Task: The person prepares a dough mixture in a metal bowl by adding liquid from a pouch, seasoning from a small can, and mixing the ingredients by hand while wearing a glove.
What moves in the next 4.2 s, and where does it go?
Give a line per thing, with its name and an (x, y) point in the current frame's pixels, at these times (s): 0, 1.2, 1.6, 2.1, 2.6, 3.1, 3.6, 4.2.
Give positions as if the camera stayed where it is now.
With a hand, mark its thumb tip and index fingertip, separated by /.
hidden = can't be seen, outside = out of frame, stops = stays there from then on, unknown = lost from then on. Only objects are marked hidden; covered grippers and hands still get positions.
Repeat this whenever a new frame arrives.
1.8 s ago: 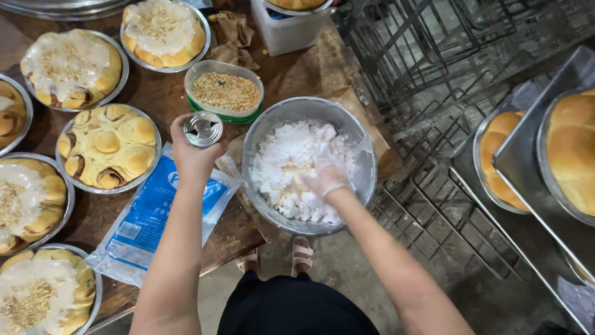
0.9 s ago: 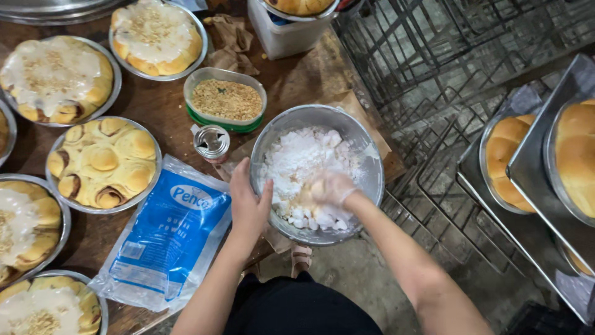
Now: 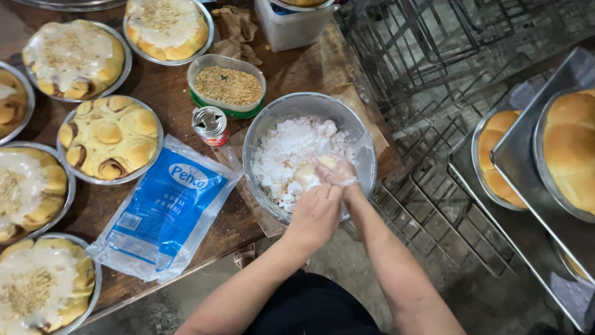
left hand: (341, 205)/(338, 196) (333, 196)/(331, 192) (347, 207)/(340, 192) (342, 199)/(342, 189) (361, 222)/(360, 212) (278, 182)/(271, 164) (251, 150)/(251, 143) (245, 158)/(244, 150)
right hand: (313, 163)/(327, 157) (318, 152)/(315, 160) (315, 189)/(319, 152) (321, 189)/(314, 162) (313, 198)/(310, 172) (304, 174)/(306, 168) (297, 181)/(307, 177) (292, 141)/(293, 136)

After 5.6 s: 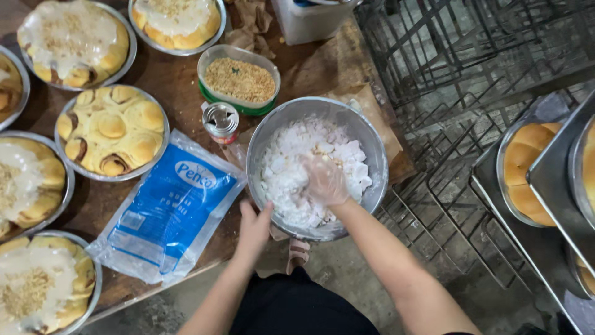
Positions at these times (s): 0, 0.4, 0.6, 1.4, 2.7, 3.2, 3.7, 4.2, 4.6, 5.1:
left hand: (269, 201)/(258, 195) (256, 154)/(259, 146) (253, 160)/(254, 152) (260, 173)/(253, 161) (257, 178)/(253, 169) (255, 185)/(249, 173) (258, 185)/(251, 174) (257, 186)/(252, 175) (255, 186)/(249, 176) (258, 174)/(251, 164)
right hand: (308, 181)/(303, 157) (324, 159)/(326, 146) (294, 155)/(303, 141) (320, 164)/(324, 145) (296, 205)/(297, 172) (304, 166)/(296, 155) (319, 159)/(321, 141) (317, 169)/(318, 163) (298, 174)/(297, 167) (332, 181)/(331, 161)

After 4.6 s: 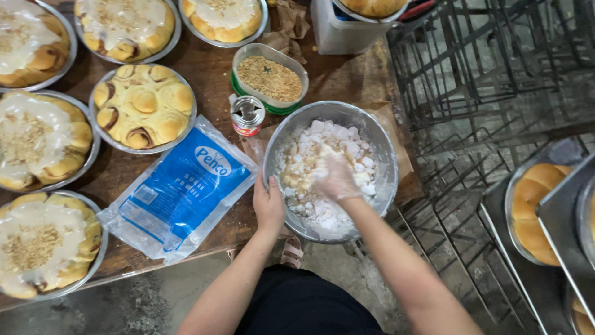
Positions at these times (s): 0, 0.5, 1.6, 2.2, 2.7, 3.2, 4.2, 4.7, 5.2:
left hand: (272, 178)/(267, 168) (277, 167)/(271, 156) (273, 160)/(270, 150) (270, 161)/(270, 153) (277, 154)/(272, 158) (275, 154)/(273, 158) (271, 162)/(270, 165) (272, 165)/(266, 163) (272, 162)/(270, 155)
right hand: (314, 174)/(314, 168) (346, 187)/(348, 168) (339, 164)/(339, 163) (300, 169)/(298, 148) (314, 161)/(321, 165) (298, 164)/(304, 151) (309, 214)/(305, 188) (351, 170)/(350, 152) (303, 169)/(311, 155)

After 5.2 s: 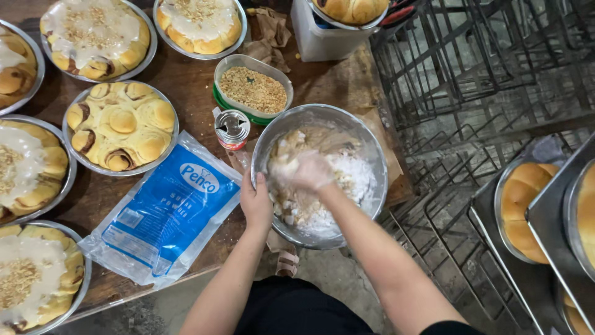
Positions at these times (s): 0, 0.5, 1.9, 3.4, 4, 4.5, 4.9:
left hand: (260, 175)/(258, 167) (260, 174)/(252, 161) (252, 170)/(251, 160) (254, 168)/(252, 158) (254, 168)/(252, 160) (260, 183)/(254, 180) (252, 173)/(252, 165)
right hand: (292, 180)/(299, 164) (326, 179)/(341, 154) (266, 181)/(271, 163) (294, 200)/(291, 196) (277, 170)/(288, 155) (324, 187)/(333, 167) (281, 167)/(295, 160)

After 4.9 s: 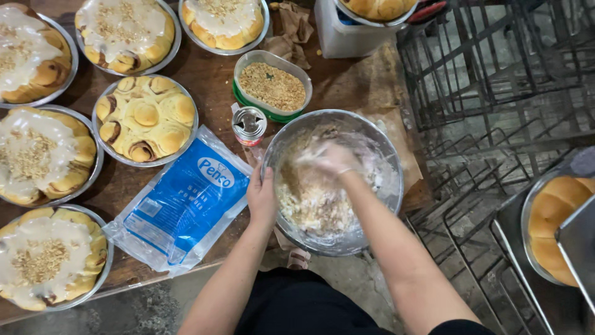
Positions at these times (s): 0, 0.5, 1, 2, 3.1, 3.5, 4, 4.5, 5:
left hand: (269, 170)/(269, 161) (271, 187)/(267, 178) (269, 195)/(264, 184) (271, 170)/(273, 161) (274, 166)/(269, 153) (267, 162)/(269, 157) (263, 164)/(266, 160) (277, 154)/(278, 146) (266, 156)/(267, 150)
right hand: (298, 165)/(312, 158) (329, 227)/(323, 194) (337, 172)/(336, 158) (311, 155)/(328, 141) (309, 188)/(306, 182) (306, 204)/(305, 197) (310, 168)/(312, 161) (344, 186)/(361, 170) (289, 174)/(292, 170)

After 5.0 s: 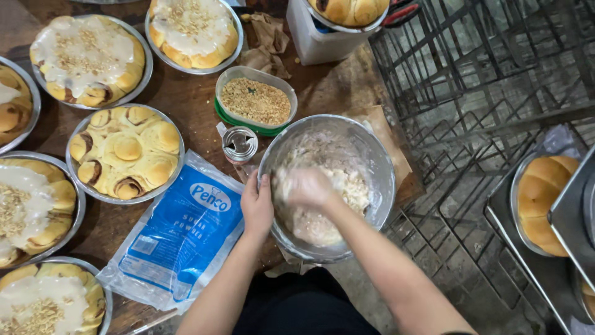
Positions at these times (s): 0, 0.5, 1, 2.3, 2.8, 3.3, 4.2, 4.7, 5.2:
left hand: (266, 177)/(265, 168) (268, 184)/(267, 174) (266, 181)/(266, 172) (266, 180)/(265, 171) (264, 184)/(263, 173) (266, 186)/(263, 174) (264, 193)/(260, 179) (264, 183)/(264, 172) (276, 210)/(267, 196)
right hand: (289, 191)/(290, 186) (324, 191)/(346, 168) (304, 231)/(296, 189) (290, 218)/(287, 190) (326, 192)/(331, 178) (348, 191)/(347, 169) (292, 222)/(305, 191) (320, 175)/(332, 167) (317, 229)/(313, 195)

